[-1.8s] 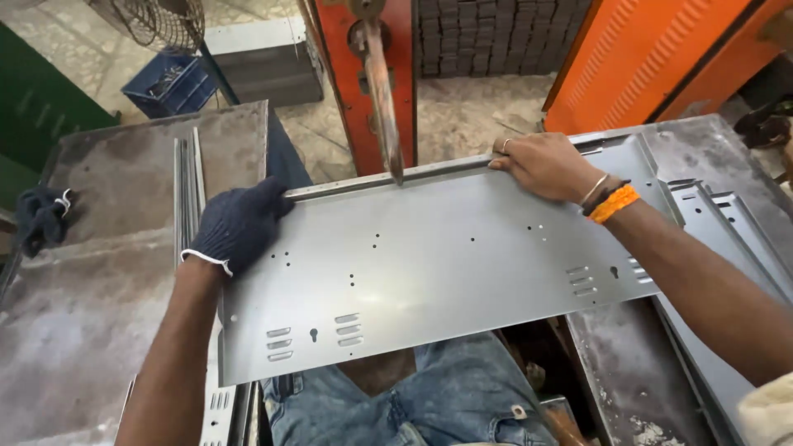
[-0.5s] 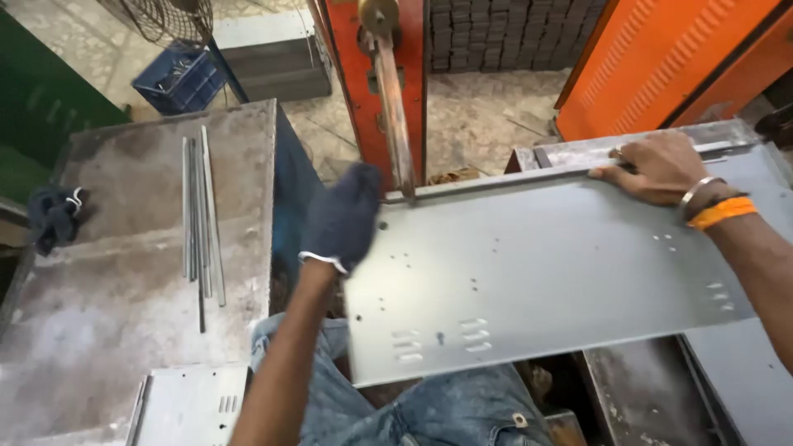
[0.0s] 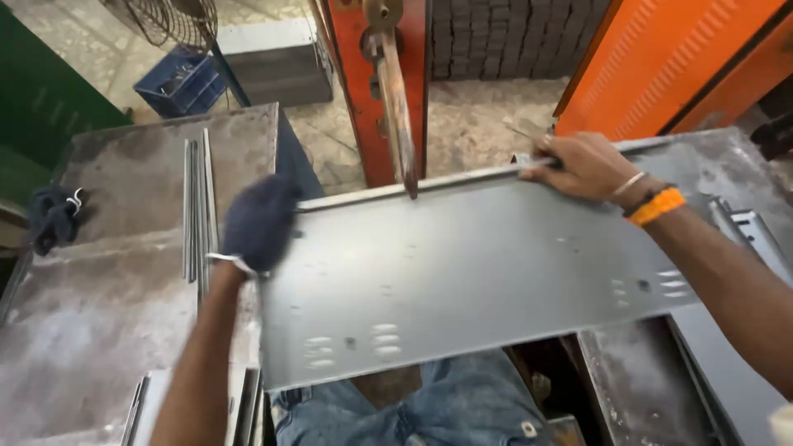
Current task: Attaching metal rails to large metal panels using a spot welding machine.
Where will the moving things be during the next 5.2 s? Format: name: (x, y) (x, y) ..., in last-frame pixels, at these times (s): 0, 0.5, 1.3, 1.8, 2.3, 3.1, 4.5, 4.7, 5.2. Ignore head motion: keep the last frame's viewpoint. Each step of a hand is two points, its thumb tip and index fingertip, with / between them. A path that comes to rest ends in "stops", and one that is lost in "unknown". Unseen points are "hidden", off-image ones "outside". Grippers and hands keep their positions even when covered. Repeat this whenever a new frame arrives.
large perforated metal panel: (477, 263) (343, 307) (305, 330) (264, 351) (334, 415) outside hidden hidden (158, 427)
large perforated metal panel: (737, 359) (737, 359) (737, 359) (737, 359) (737, 359) (737, 359) outside outside (577, 365)
long flat metal guide bar: (465, 176) (332, 209) (295, 229) (248, 249) (388, 295) (473, 328) (706, 388) (721, 370) outside
thin metal rail: (465, 182) (330, 217) (288, 240) (240, 262) (308, 359) (308, 417) hidden hidden hidden
left hand: (286, 200)/(293, 200) (289, 218)/(283, 198) (338, 227)/(320, 232) (308, 242)/(287, 248) (380, 312)/(357, 316) (332, 385)/(331, 368) (559, 328)/(565, 327) (559, 327)/(565, 328) (529, 307)/(609, 338)
right hand: (529, 180)/(550, 169) (427, 190)/(446, 192) (437, 198)/(441, 190) (447, 202)/(443, 202) (466, 287)/(464, 260) (586, 294)/(597, 290) (658, 341)/(678, 338) (708, 344)/(713, 333) (659, 423)/(677, 438)

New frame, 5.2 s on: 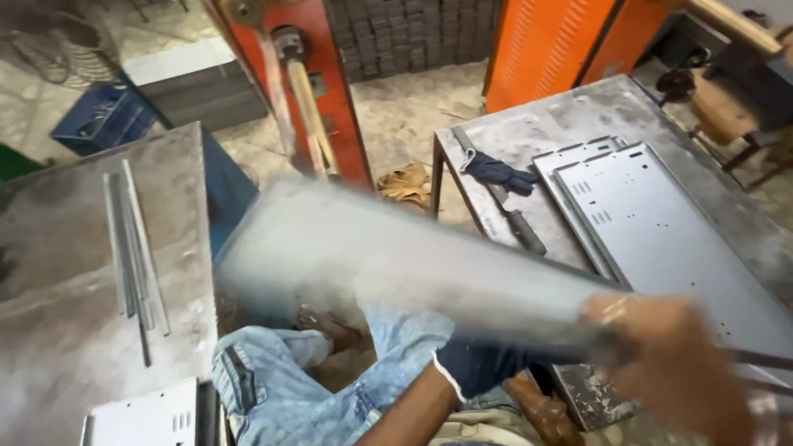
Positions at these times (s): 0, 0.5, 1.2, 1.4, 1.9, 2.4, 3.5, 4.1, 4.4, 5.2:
large perforated metal panel: (458, 275) (321, 217) (287, 218) (275, 221) (298, 223) (298, 209) (318, 219) (323, 225) (322, 230) (293, 224)
long flat metal guide bar: (682, 349) (320, 271) (424, 154) (333, 170) (351, 140) (337, 144) (330, 144) (310, 158) (301, 160) (299, 152)
thin metal rail: hidden hidden hidden hidden hidden hidden (20, 267) (185, 221) (276, 196) (302, 157)
left hand: (460, 262)/(528, 272) (363, 255)/(359, 248) (312, 288)/(322, 277) (307, 286)/(313, 276) (272, 301)/(264, 273) (184, 325)/(179, 330) (98, 390)/(110, 378) unknown
right hand: (582, 338)/(597, 347) (334, 275)/(318, 266) (413, 162)/(411, 154) (330, 174)/(339, 157) (353, 144)/(368, 144) (342, 153)/(370, 150) (339, 148)/(357, 147) (325, 154)/(331, 146) (316, 158)/(331, 149) (310, 160)/(318, 145)

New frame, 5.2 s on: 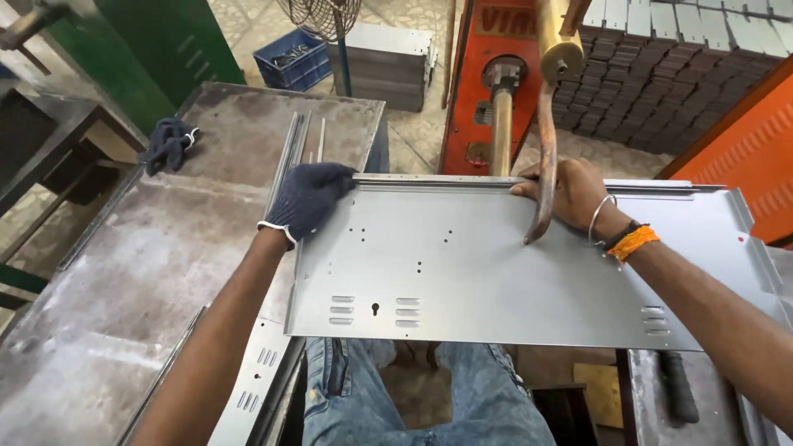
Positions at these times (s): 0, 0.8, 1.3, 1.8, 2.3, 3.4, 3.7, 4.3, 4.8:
large perforated metal panel: (520, 263) (507, 261) (506, 267) (513, 287) (517, 317) (594, 348) (641, 339) (688, 340) (492, 309)
long flat metal guide bar: (514, 181) (517, 180) (541, 182) (539, 196) (541, 220) (608, 250) (644, 248) (697, 247) (514, 215)
thin metal rail: (514, 187) (516, 188) (539, 189) (537, 202) (538, 226) (606, 257) (642, 255) (695, 254) (512, 221)
left hand: (349, 182)/(351, 176) (361, 178)/(365, 160) (365, 179)/(371, 175) (365, 187)/(360, 182) (365, 213)/(360, 209) (445, 228)/(437, 222) (477, 222)/(471, 209) (505, 210)/(505, 200) (361, 200)/(349, 204)
right hand: (516, 191)/(525, 179) (510, 192)/(525, 181) (605, 197)/(609, 184) (650, 216)/(666, 220) (665, 241)/(679, 246) (627, 253)/(642, 254) (640, 250)/(673, 262) (698, 256)/(727, 267) (594, 230)/(599, 226)

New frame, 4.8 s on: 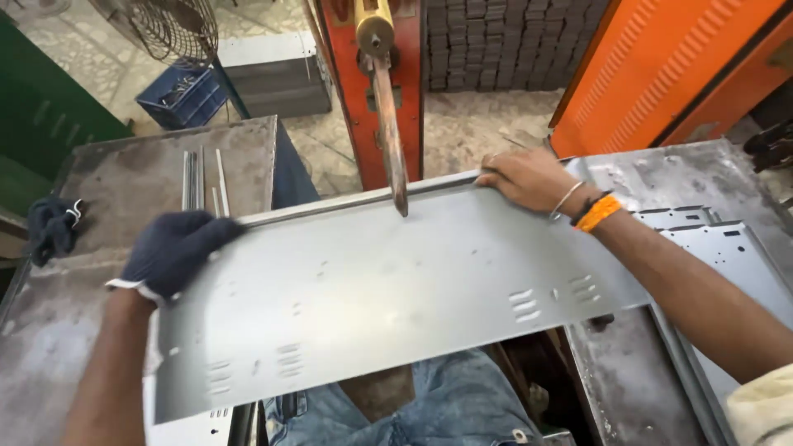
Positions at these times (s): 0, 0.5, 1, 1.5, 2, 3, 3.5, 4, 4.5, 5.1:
large perforated metal panel: (403, 285) (348, 314) (350, 319) (272, 333) (277, 330) (410, 436) outside outside hidden hidden
large perforated metal panel: (731, 291) (731, 291) (731, 291) (731, 291) (731, 291) (731, 291) (731, 291) (731, 291) outside (787, 390)
long flat metal guide bar: (396, 191) (333, 222) (335, 223) (265, 236) (262, 236) (511, 306) (358, 340) (372, 354) (696, 356) (697, 328)
thin metal rail: (396, 197) (331, 229) (331, 230) (262, 245) (259, 246) (358, 380) outside outside hidden hidden
left hand: (237, 223)/(233, 230) (386, 217)/(374, 209) (384, 218)/(373, 218) (318, 231)/(302, 237) (328, 234)/(305, 243) (395, 367)/(396, 342) outside (349, 342)/(369, 345) (536, 328)/(541, 322) (527, 327)/(535, 329)
right hand: (473, 182)/(480, 176) (429, 199)/(444, 202) (426, 202)/(438, 199) (456, 195)/(439, 193) (463, 195)/(454, 193) (560, 291)/(549, 283) (444, 354)/(448, 345) (428, 374)/(439, 355) (674, 354)/(691, 351) (699, 350)/(709, 348)

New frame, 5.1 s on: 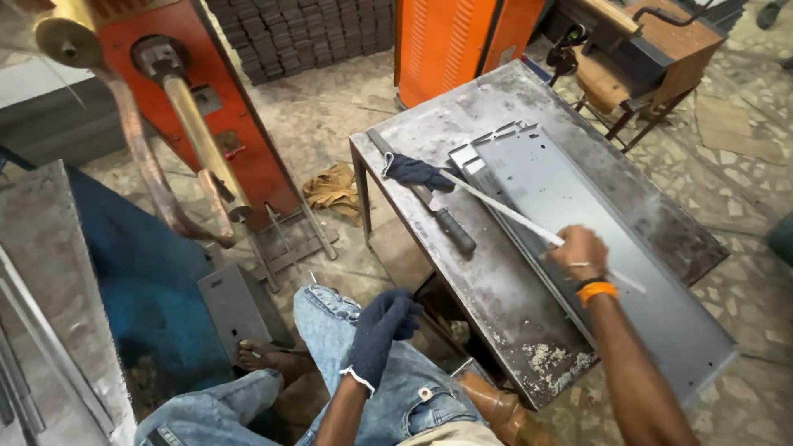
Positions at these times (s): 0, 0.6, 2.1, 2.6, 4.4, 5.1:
large perforated metal panel: (601, 260) (412, 377) (167, 276) (152, 295) (194, 272) (212, 270)
long flat metal guide bar: (543, 233) (501, 388) (230, 201) (226, 178) (179, 183) (202, 173)
thin metal rail: hidden hidden hidden hidden outside (154, 214)
left hand: (400, 299)/(411, 296) (411, 328)/(469, 323) (219, 350)/(234, 331) (181, 363)/(201, 345) outside (32, 301)/(26, 313)
right hand: (549, 250)/(556, 245) (474, 391)/(482, 386) (265, 186)/(272, 171) (245, 171)/(251, 157) (212, 160)/(217, 155) (215, 160)/(218, 157)

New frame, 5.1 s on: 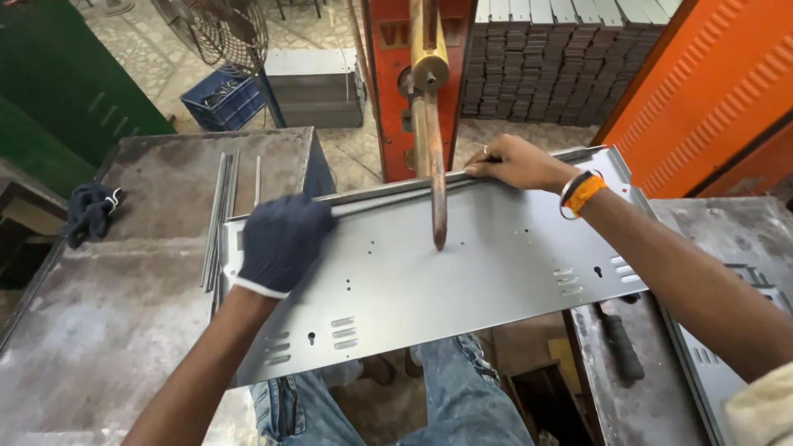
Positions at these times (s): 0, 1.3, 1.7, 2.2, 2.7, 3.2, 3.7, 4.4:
large perforated metal panel: (440, 260) (443, 260) (446, 258) (445, 270) (442, 306) (449, 327) (463, 318) (519, 322)
long flat metal guide bar: (452, 177) (437, 179) (445, 181) (442, 182) (440, 211) (447, 229) (460, 221) (524, 228)
thin metal rail: (415, 195) (438, 186) (446, 187) (441, 189) (439, 217) (446, 235) (460, 227) (523, 236)
left hand: (326, 218)/(317, 224) (263, 193)/(267, 166) (293, 204)/(294, 194) (285, 209)/(286, 206) (272, 240)/(271, 232) (279, 256)/(277, 250) (297, 241)/(295, 233) (369, 231)/(365, 226)
right hand: (472, 172)/(469, 170) (468, 183)/(466, 174) (471, 183)/(470, 176) (564, 172)/(569, 168) (573, 208)/(584, 211) (583, 218)/(595, 218) (565, 217)/(578, 212) (548, 237)/(565, 235)

